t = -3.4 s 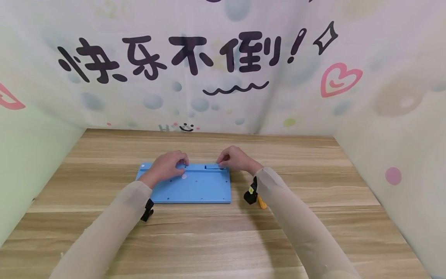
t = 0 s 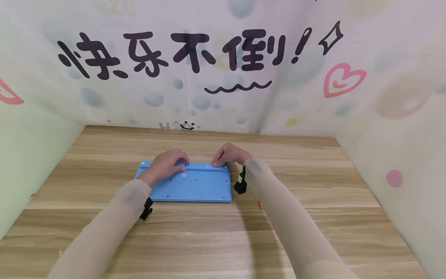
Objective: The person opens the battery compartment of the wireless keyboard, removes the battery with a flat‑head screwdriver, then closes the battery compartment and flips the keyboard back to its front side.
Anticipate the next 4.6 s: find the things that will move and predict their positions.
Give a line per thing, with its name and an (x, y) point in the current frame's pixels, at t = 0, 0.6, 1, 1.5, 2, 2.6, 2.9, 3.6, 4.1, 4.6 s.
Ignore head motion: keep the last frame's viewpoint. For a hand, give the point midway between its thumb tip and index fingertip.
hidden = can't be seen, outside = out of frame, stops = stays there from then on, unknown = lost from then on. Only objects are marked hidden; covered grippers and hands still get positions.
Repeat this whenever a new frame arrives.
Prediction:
right hand: (213, 164) (213, 165) (213, 165) (213, 167) (213, 165) (213, 165) (214, 166) (220, 172) (228, 177) (229, 182)

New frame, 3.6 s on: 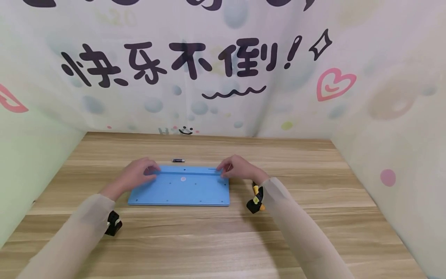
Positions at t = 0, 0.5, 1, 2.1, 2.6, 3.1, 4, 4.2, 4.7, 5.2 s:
blue wireless keyboard: (181, 186) (181, 186) (181, 186) (182, 186) (181, 185) (181, 184) (181, 181) (182, 179) (183, 177) (183, 171)
small blue battery cover: (213, 170) (213, 170) (213, 170) (214, 170) (214, 170) (213, 169) (214, 163) (215, 162) (218, 160) (218, 159)
left hand: (158, 174) (143, 179) (139, 182) (142, 181) (141, 181) (140, 181) (138, 177) (139, 175) (141, 170) (142, 159)
right hand: (218, 174) (226, 179) (227, 184) (223, 186) (223, 185) (223, 184) (226, 177) stops

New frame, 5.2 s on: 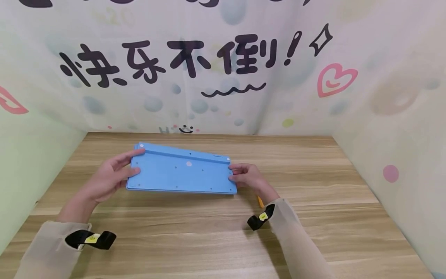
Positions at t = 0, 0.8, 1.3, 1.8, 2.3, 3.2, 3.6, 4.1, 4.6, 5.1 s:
blue wireless keyboard: (183, 170) (183, 159) (181, 153) (182, 151) (183, 153) (189, 142) (191, 138) (197, 130) (204, 134) (210, 138)
small blue battery cover: (218, 157) (217, 150) (215, 145) (214, 145) (215, 148) hidden hidden hidden hidden hidden
left hand: (142, 159) (147, 142) (145, 135) (149, 133) (154, 135) (162, 124) (168, 116) (175, 108) (183, 106) (197, 105)
right hand: (228, 173) (224, 169) (219, 165) (202, 170) (192, 171) (199, 164) (201, 160) (208, 154) (214, 150) (221, 144)

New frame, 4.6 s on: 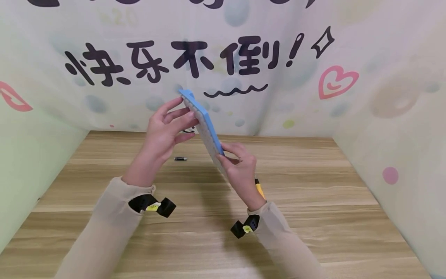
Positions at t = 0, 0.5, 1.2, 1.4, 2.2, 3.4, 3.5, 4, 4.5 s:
blue wireless keyboard: (207, 133) (212, 137) (213, 129) (215, 126) (225, 114) (231, 129) (231, 133) (219, 147) (206, 155)
left hand: (187, 106) (200, 105) (195, 126) (193, 133) (190, 156) (186, 159) (184, 160) (170, 161) (156, 155)
right hand: (216, 149) (223, 144) (228, 136) (230, 133) (239, 123) (260, 118) (264, 117) (261, 124) (254, 135)

